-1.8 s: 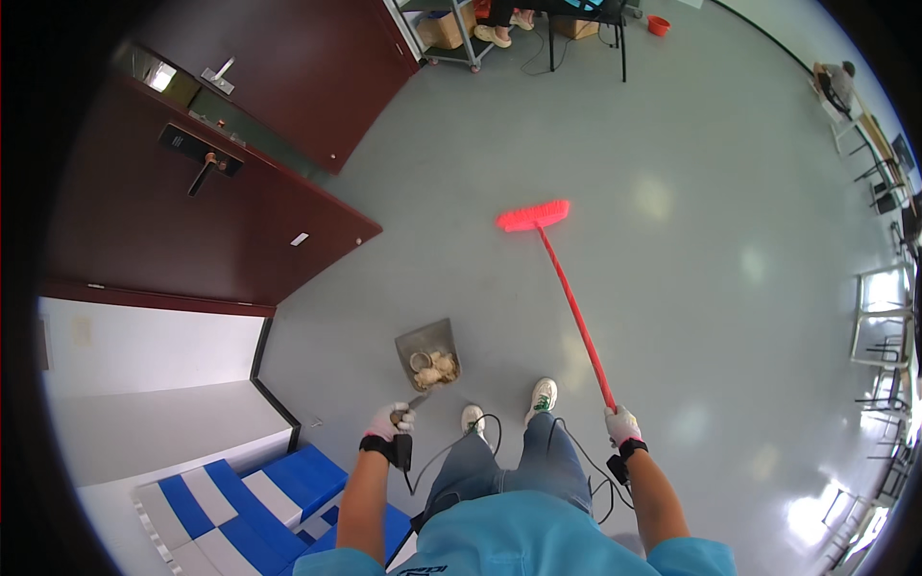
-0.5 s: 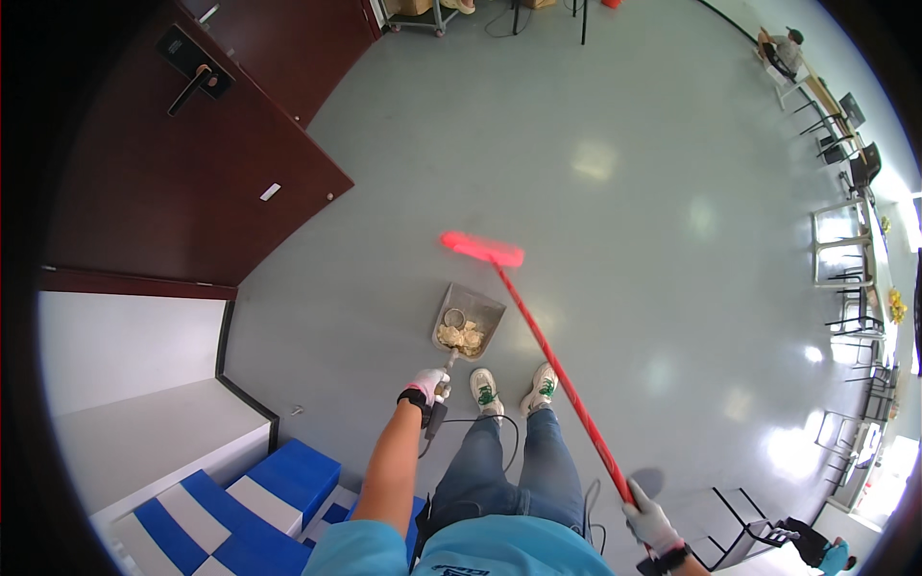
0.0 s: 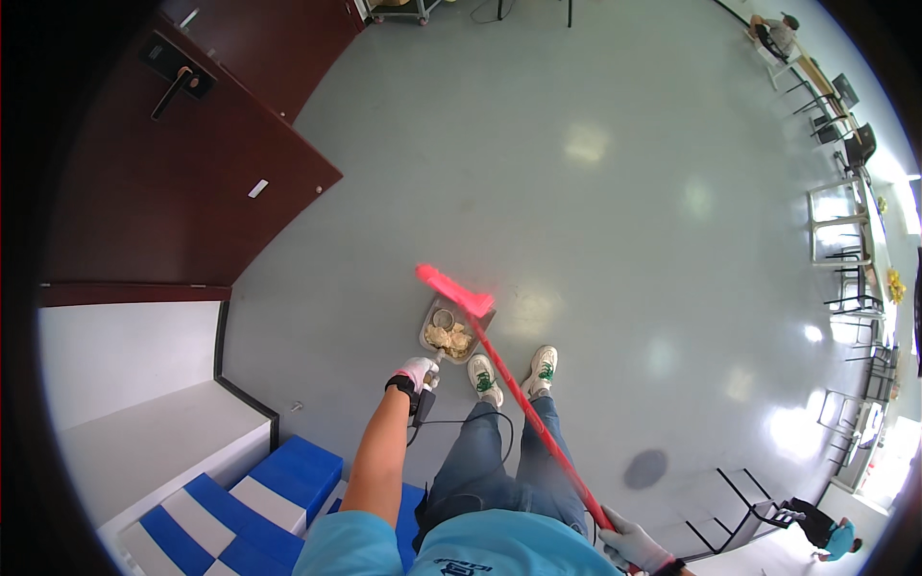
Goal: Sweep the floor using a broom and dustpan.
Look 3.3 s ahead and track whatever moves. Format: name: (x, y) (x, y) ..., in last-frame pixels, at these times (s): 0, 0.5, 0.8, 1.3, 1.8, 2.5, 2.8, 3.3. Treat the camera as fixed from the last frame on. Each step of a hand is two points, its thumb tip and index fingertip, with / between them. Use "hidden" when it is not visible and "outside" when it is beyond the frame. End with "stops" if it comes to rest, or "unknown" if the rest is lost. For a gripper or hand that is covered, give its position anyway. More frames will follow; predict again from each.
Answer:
red broom: (526, 408) (529, 322) (509, 401) (536, 340) (498, 427) (481, 417) (485, 390) (516, 187)
gray long-handled dustpan: (454, 331) (449, 329) (445, 335) (443, 337) (434, 350) (417, 353) (411, 346) (399, 229)
left hand: (435, 367)/(436, 367) (416, 385)/(415, 387) (418, 377)/(416, 381) (401, 395)/(400, 398) (399, 395)/(398, 399) (398, 406)/(397, 413) (400, 418)/(398, 423) (407, 281)/(406, 285)
right hand: (603, 534)/(601, 513) (591, 466)/(600, 437) (588, 525)/(588, 496) (594, 491)/(606, 459) (587, 566)/(586, 530) (583, 525)/(577, 500) (616, 529)/(610, 489) (632, 334)/(624, 297)

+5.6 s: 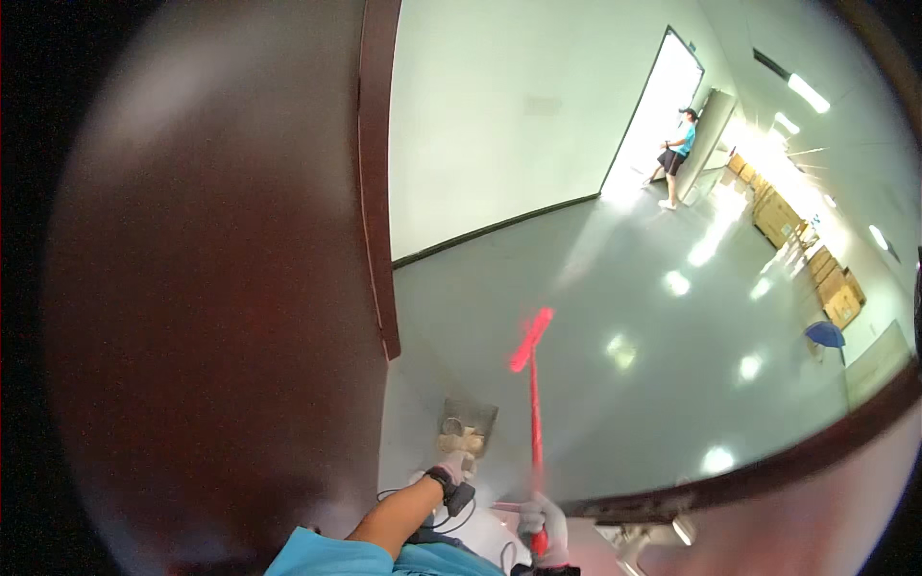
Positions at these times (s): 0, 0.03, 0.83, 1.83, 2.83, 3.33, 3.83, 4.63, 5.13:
red broom: (536, 418) (537, 409) (633, 405) (639, 441) (664, 482) (655, 527) (601, 543) (738, 513) (731, 511)
gray long-handled dustpan: (465, 431) (467, 425) (488, 399) (512, 411) (540, 397) (571, 385) (640, 392) (716, 398) (744, 414)
left hand: (472, 455)/(470, 459) (473, 452)/(470, 456) (450, 446)/(452, 452) (456, 434)/(456, 439) (488, 393)/(485, 396) (544, 372)/(537, 373) (628, 362)/(626, 362) (712, 382)/(711, 382) (741, 393)/(740, 393)
right hand: (537, 493)/(532, 490) (538, 480)/(534, 479) (594, 429)/(596, 433) (597, 470)/(597, 474) (609, 490)/(606, 490) (596, 523)/(596, 524) (513, 528)/(492, 526) (711, 524)/(706, 519) (708, 512)/(693, 516)

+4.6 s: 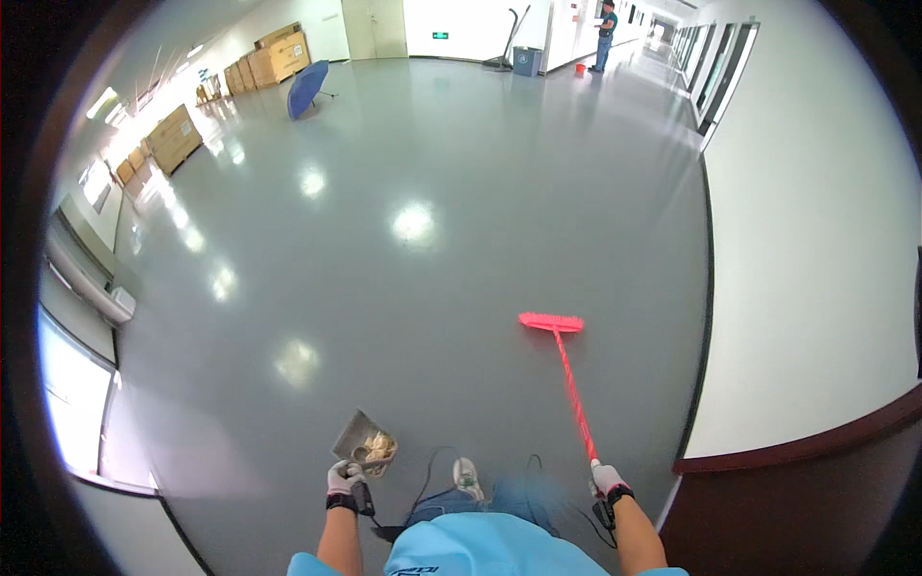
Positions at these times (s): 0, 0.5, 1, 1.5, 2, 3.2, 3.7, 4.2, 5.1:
red broom: (572, 387) (541, 349) (523, 242) (499, 174) (481, 148) (452, 118) (438, 80) (432, 82) (414, 61)
gray long-handled dustpan: (366, 445) (380, 348) (387, 289) (403, 205) (410, 157) (372, 118) (379, 100) (376, 92) (375, 73)
left hand: (341, 460)/(342, 466) (343, 367)/(345, 372) (386, 292)/(386, 294) (410, 203)/(412, 205) (403, 167)/(404, 168) (363, 121)/(364, 121) (370, 102)/(370, 102) (369, 93)/(369, 93) (368, 73)/(369, 73)
right hand: (595, 460)/(590, 484) (561, 438)/(564, 459) (571, 296)/(578, 313) (524, 192)/(531, 208) (507, 165)/(515, 177) (471, 128)/(473, 132) (454, 87)/(454, 88) (445, 83)/(446, 85) (425, 63)/(428, 66)

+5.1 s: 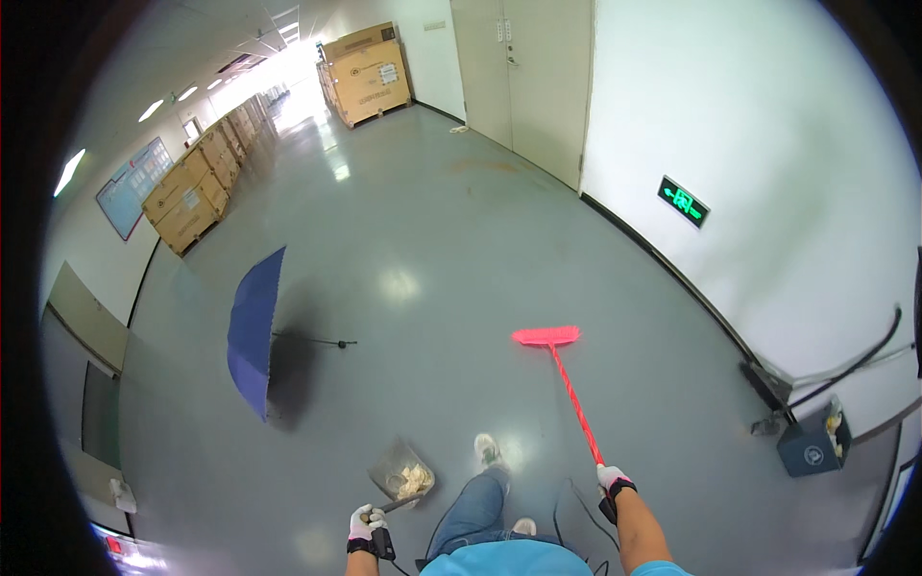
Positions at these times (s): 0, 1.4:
red broom: (573, 396) (522, 194)
gray long-handled dustpan: (403, 474) (418, 243)
left hand: (367, 504)/(368, 510) (393, 258)/(395, 260)
right hand: (599, 465)/(599, 483) (547, 224)/(550, 233)

